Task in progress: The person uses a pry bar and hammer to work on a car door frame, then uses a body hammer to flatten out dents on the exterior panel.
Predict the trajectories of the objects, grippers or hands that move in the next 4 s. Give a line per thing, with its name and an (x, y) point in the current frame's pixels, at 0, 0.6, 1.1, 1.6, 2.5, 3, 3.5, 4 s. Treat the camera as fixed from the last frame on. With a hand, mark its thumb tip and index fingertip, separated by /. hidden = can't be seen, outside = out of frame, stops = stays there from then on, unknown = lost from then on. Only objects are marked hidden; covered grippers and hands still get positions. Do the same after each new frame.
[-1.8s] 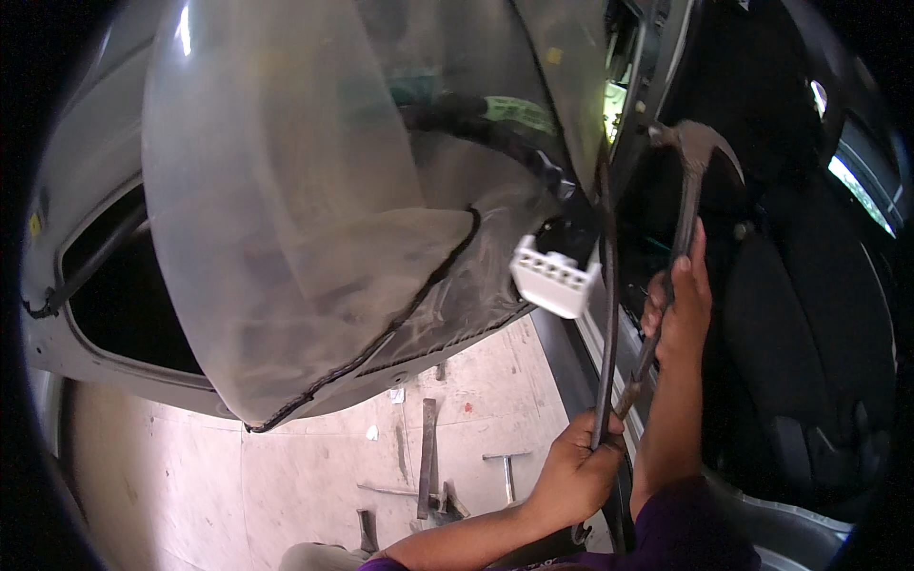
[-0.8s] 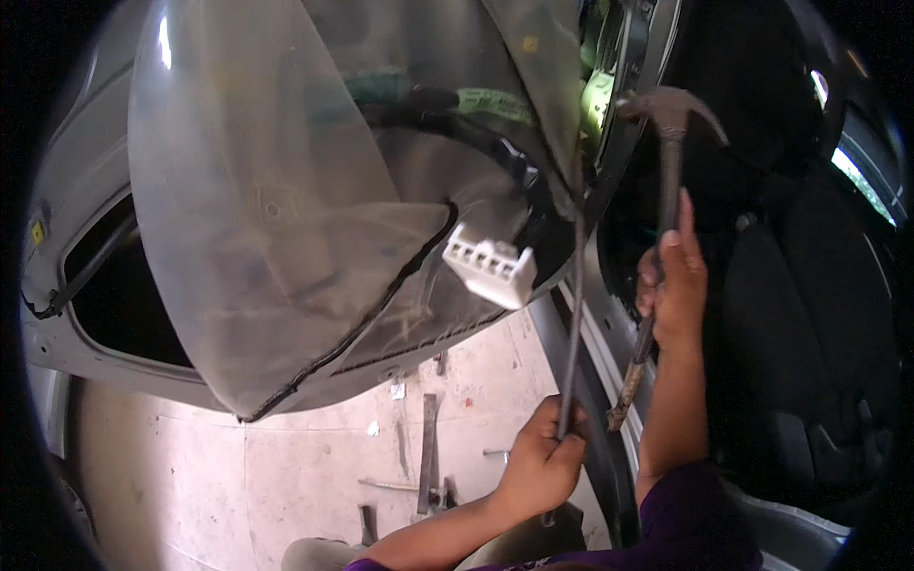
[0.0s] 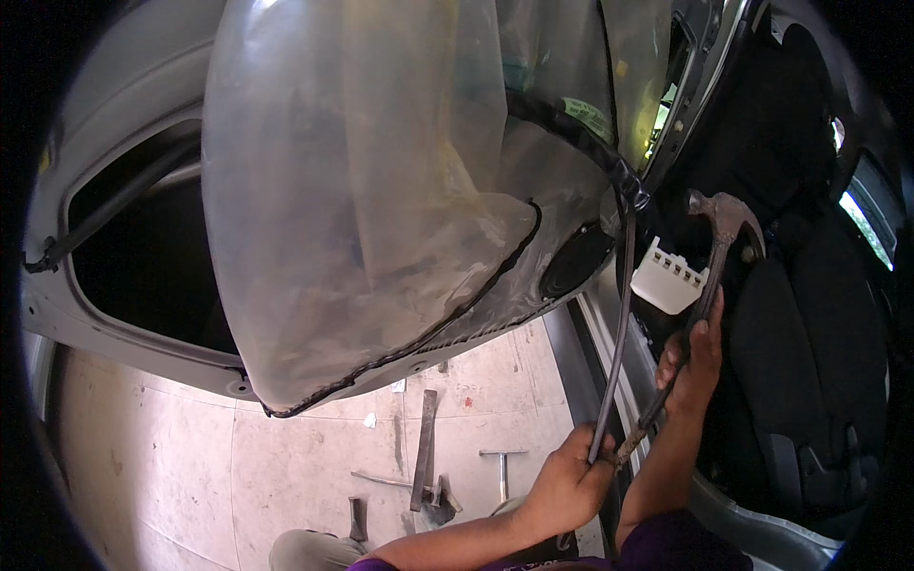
claw hammer: (707, 297) (696, 259) (684, 245) (678, 234) (719, 292) (712, 309) (711, 302) (708, 275)
long curved steel pry bar: (621, 335) (628, 346) (614, 326) (620, 295) (616, 336) (619, 328) (621, 304) (624, 306)
left hand: (606, 451)/(606, 448) (622, 434)/(622, 428) (613, 424)/(614, 415) (608, 422)/(607, 413) (600, 444)/(598, 437) (599, 459)/(595, 452) (598, 417)/(599, 408) (613, 407)/(612, 403)
right hand: (708, 317)/(715, 290) (696, 271)/(705, 243) (685, 244)/(695, 220) (680, 238)/(691, 212) (721, 305)/(727, 280) (713, 316)/(725, 293) (713, 315)/(720, 290) (709, 294)/(717, 271)

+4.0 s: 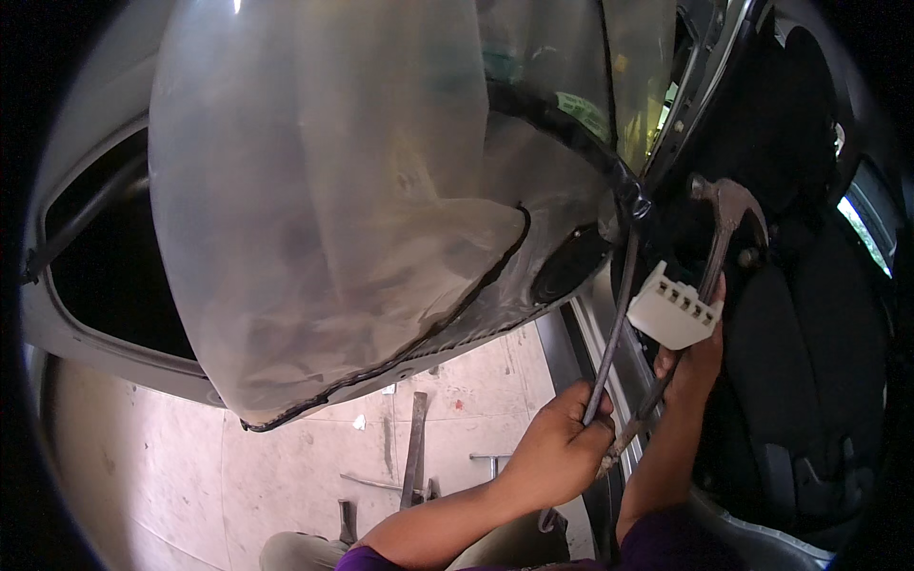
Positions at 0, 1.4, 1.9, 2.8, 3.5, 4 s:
claw hammer: (710, 283) (720, 275) (715, 319) (712, 260) (741, 249) (709, 235)
long curved steel pry bar: (621, 314) (600, 339) (613, 318) (613, 293) (612, 271) (611, 287)
left hand: (606, 419)/(605, 414) (583, 438)/(583, 432) (584, 442)/(583, 431) (608, 422)/(606, 411) (605, 421)/(601, 410) (592, 425)/(592, 420)
right hand: (710, 303)/(718, 278) (720, 293)/(727, 261) (718, 333)/(727, 305) (717, 271)/(723, 243) (753, 260)/(758, 234) (710, 246)/(717, 215)

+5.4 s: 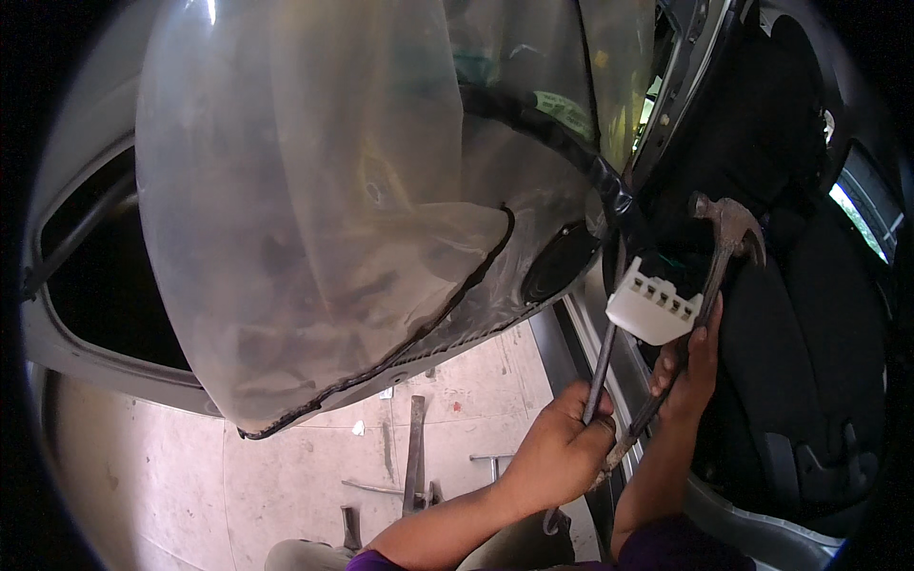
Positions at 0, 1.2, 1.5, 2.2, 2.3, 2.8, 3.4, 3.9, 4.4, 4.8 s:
claw hammer: (708, 300) (672, 207) (779, 262) (696, 313) (689, 328) (701, 311) (696, 309) (693, 245) (726, 246) (675, 239)
long curved steel pry bar: (608, 343) (627, 282) (621, 282) (608, 334) (608, 331) (611, 318) (620, 312) (610, 348) (614, 284) (566, 367)
left hand: (604, 419)/(604, 415) (622, 431)/(619, 421) (615, 437)/(613, 428) (589, 463)/(587, 452) (585, 463)/(584, 454) (585, 444)/(583, 433) (603, 415)/(604, 404) (611, 425)/(609, 420) (606, 424)/(604, 416) (576, 424)/(574, 416)
right hand: (706, 325)/(712, 299) (675, 204)/(682, 177) (784, 262)/(793, 239) (701, 325)/(709, 295) (698, 331)/(708, 305) (701, 330)/(710, 301) (702, 323)/(707, 294) (695, 260)/(703, 227) (735, 258)/(739, 229) (677, 247)/(683, 216)

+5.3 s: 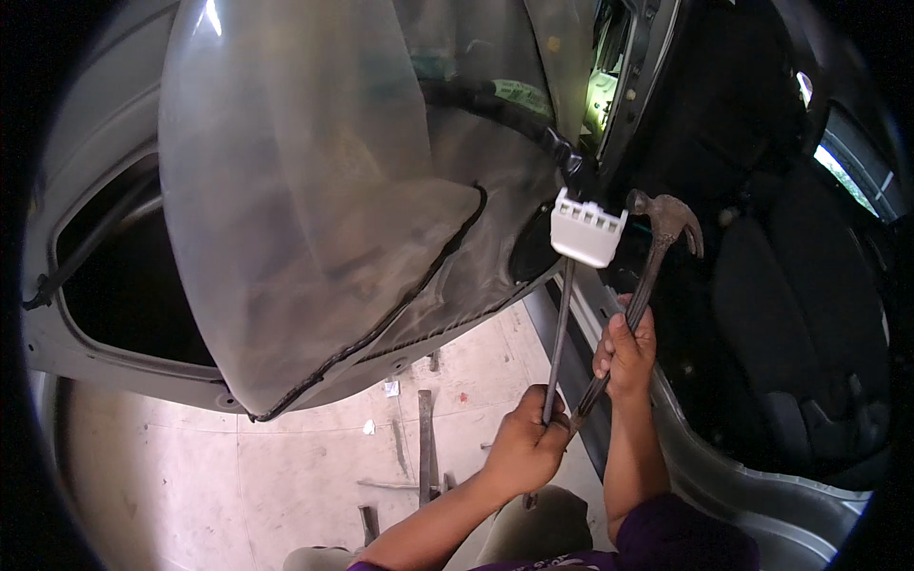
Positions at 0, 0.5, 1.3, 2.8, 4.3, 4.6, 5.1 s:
claw hammer: (643, 293) (633, 311) (610, 290) (517, 485) (510, 481) stops
long curved steel pry bar: (564, 307) (577, 313) (567, 266) (496, 425) (513, 453) stops
left hand: (559, 422)/(558, 413) (557, 445)/(553, 433) (552, 437)/(544, 422) (323, 523)/(313, 512) outside outside outside
right hand: (617, 314)/(619, 300) (610, 327)/(613, 311) (558, 329)/(579, 288) (520, 500)/(520, 486) (613, 405)/(637, 371) (608, 373)/(638, 324) (575, 202)/(570, 151)

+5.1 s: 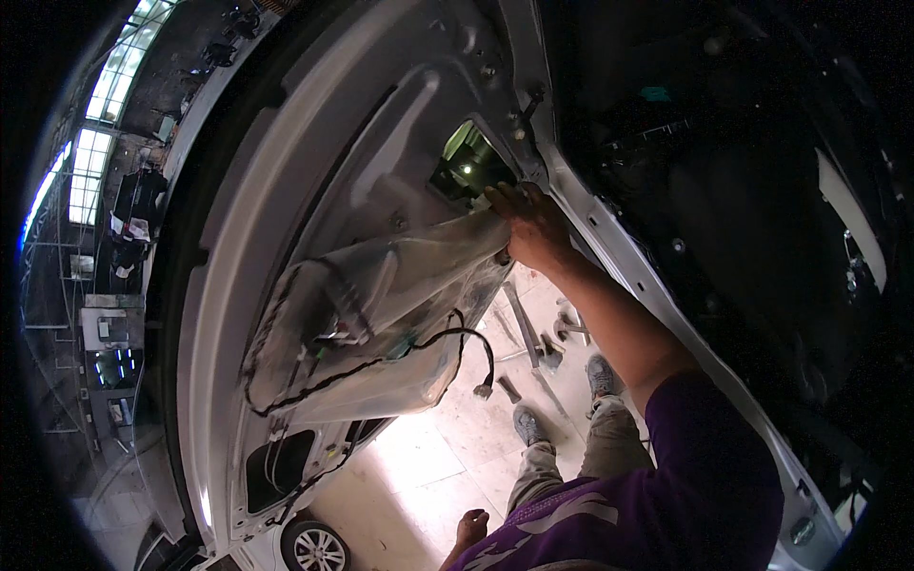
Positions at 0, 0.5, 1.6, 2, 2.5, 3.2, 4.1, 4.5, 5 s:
silver rear car door: (307, 321) (307, 321) (323, 363) (496, 417) (785, 357) (775, 291) stops
left hand: (485, 515)/(481, 513) (274, 524)/(282, 511) (261, 548)/(262, 529) outside outside (436, 481)/(432, 477) (410, 488)/(410, 483) (391, 479)/(394, 478) (317, 379)/(323, 378)
right hand: (517, 221)/(495, 191) (598, 433)/(601, 412) (596, 556)/(600, 550) (586, 559)/(594, 548) outside outside/(605, 570) (577, 469)/(582, 449) (527, 400)/(534, 384) (469, 170)/(474, 113)

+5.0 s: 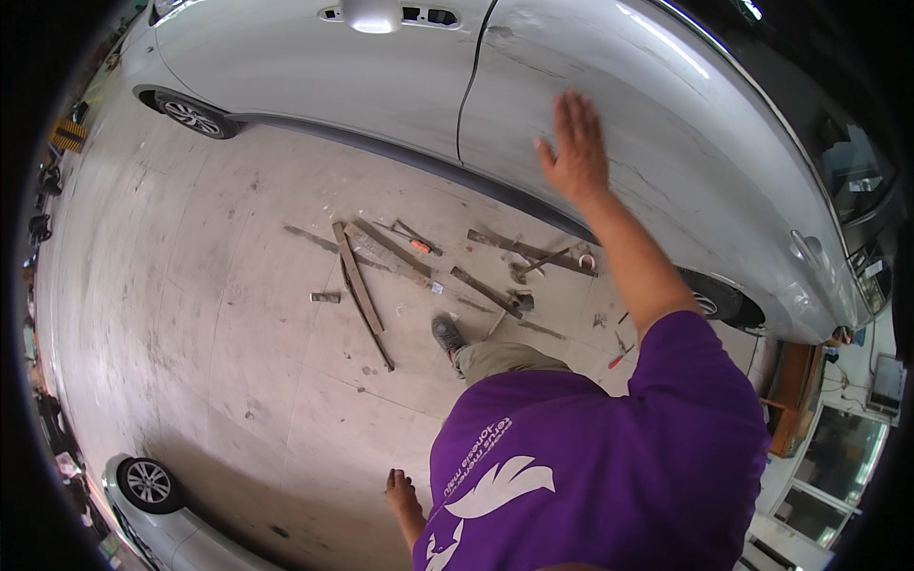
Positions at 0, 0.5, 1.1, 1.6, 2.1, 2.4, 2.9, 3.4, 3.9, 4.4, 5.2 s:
left hand: (398, 471)/(396, 468) (375, 455)/(372, 453) (303, 417)/(302, 415) (290, 408)/(289, 407) (287, 389)/(286, 386) (295, 396)/(293, 394) (289, 389)/(287, 386) (278, 383)/(275, 380) (278, 390)/(274, 386) (287, 401)/(285, 402) (305, 342)/(302, 337)
right hand: (539, 142)/(557, 100) (529, 93)/(540, 53) (496, 103)/(506, 68) (545, 90)/(572, 58) (515, 50)/(534, 6) (542, 65)/(557, 21) (510, 43)/outside (532, 26)/outside (490, 109)/(483, 78) (490, 166)/(491, 141) (500, 404)/(507, 391)

